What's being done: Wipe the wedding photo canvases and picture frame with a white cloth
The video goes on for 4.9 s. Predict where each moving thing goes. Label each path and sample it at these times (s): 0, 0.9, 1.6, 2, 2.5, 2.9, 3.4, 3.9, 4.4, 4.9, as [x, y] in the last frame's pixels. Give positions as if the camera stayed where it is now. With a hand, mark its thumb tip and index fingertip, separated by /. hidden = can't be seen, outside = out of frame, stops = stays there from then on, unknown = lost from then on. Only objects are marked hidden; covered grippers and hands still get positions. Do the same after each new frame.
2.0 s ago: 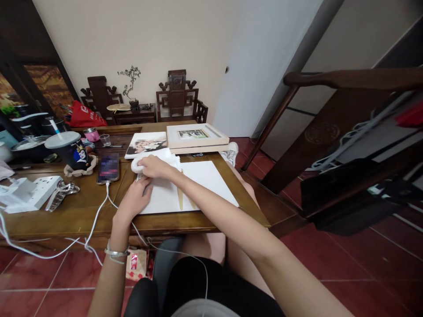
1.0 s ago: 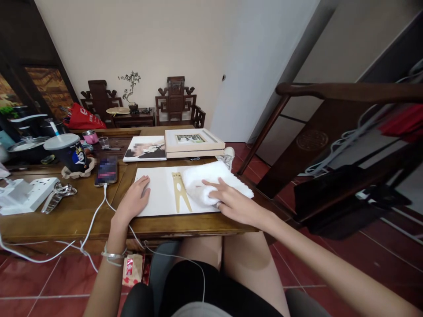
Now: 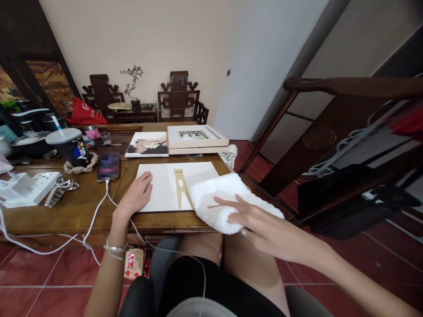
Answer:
white cloth: [226, 199] [214, 183] [202, 160] [216, 182] [204, 173] [191, 173] [198, 191] [183, 166] [193, 200] [176, 167]
right hand: [245, 229]/[225, 229] [229, 206]/[213, 206] [204, 174]/[195, 176] [222, 207]/[205, 205] [205, 191]/[190, 191] [191, 192]/[178, 188] [203, 217]/[183, 214] [182, 182]/[170, 182] [196, 231]/[176, 232] [171, 184]/[159, 182]

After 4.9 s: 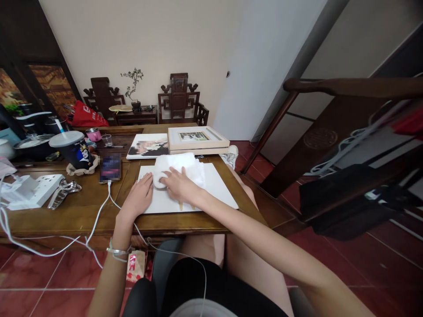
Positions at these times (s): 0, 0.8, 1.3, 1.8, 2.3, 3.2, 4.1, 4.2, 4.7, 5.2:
white cloth: [178, 168] [179, 168] [168, 195] [179, 163] [166, 161] [215, 175] [218, 185] [211, 171] [217, 183] [209, 168]
left hand: [153, 186]/[156, 177] [153, 184]/[155, 175] [141, 170]/[146, 164] [155, 185]/[156, 176] [155, 185]/[158, 178] [156, 185]/[156, 177] stops
right hand: [173, 186]/[161, 183] [173, 185]/[162, 183] [169, 221]/[155, 224] [172, 176]/[165, 178] [161, 172]/[157, 175] [222, 198]/[208, 197] [230, 211]/[211, 212] [218, 191]/[203, 191] [228, 209]/[210, 210] [214, 185]/[202, 188]

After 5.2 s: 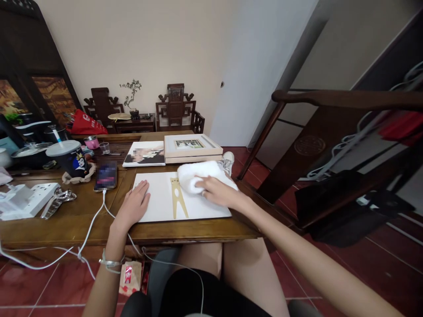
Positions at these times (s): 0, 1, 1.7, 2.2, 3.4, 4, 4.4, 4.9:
white cloth: [202, 175] [199, 172] [217, 205] [186, 177] [181, 205] [168, 177] [173, 196] [158, 167]
right hand: [208, 192]/[196, 195] [202, 188]/[193, 191] [236, 230]/[215, 231] [183, 197]/[171, 194] [182, 234]/[168, 236] [157, 197]/[148, 193] [175, 222]/[163, 223] [150, 178]/[144, 181]

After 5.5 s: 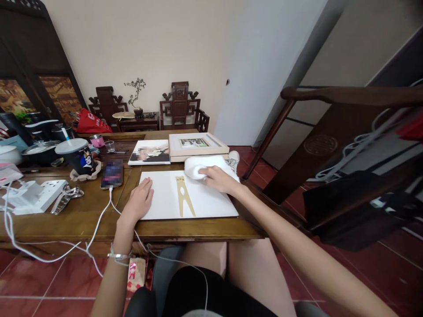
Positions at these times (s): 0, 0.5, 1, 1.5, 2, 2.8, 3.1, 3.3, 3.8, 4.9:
white cloth: [207, 166] [223, 197] [206, 168] [223, 201] [212, 169] [212, 170] [220, 185] [234, 209] [206, 164] [205, 169]
right hand: [207, 180]/[199, 183] [239, 225]/[220, 226] [206, 184]/[196, 184] [240, 232]/[220, 233] [213, 187]/[203, 188] [214, 188]/[203, 188] [224, 208]/[210, 206] [251, 242]/[226, 241] [207, 180]/[197, 182] [201, 185]/[192, 186]

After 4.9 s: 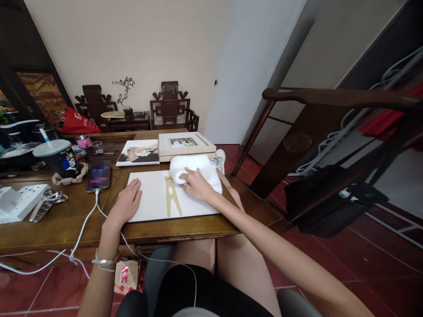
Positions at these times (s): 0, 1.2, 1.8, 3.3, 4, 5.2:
white cloth: [193, 169] [189, 185] [183, 177] [181, 201] [166, 176] hidden
left hand: [141, 191]/[142, 183] [141, 191]/[141, 183] [141, 191]/[141, 183] [141, 191]/[142, 183] [137, 183]/[140, 176] [140, 190]/[145, 184]
right hand: [190, 185]/[181, 186] [188, 208]/[174, 206] [185, 199]/[171, 196] [179, 233]/[163, 232] [155, 195]/[147, 191] unknown

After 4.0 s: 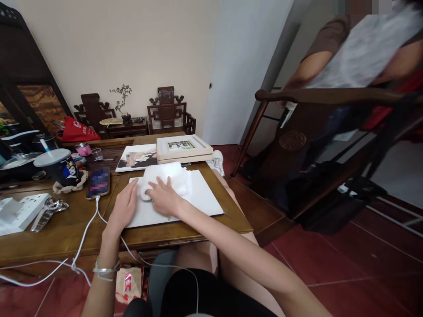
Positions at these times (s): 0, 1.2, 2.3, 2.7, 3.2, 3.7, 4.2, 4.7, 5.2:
white cloth: [165, 180] hidden [211, 202] [199, 175] [202, 188] [199, 181] [197, 184] [203, 186] [189, 168]
left hand: [137, 188]/[139, 181] [140, 195]/[144, 189] [141, 196]/[141, 188] stops

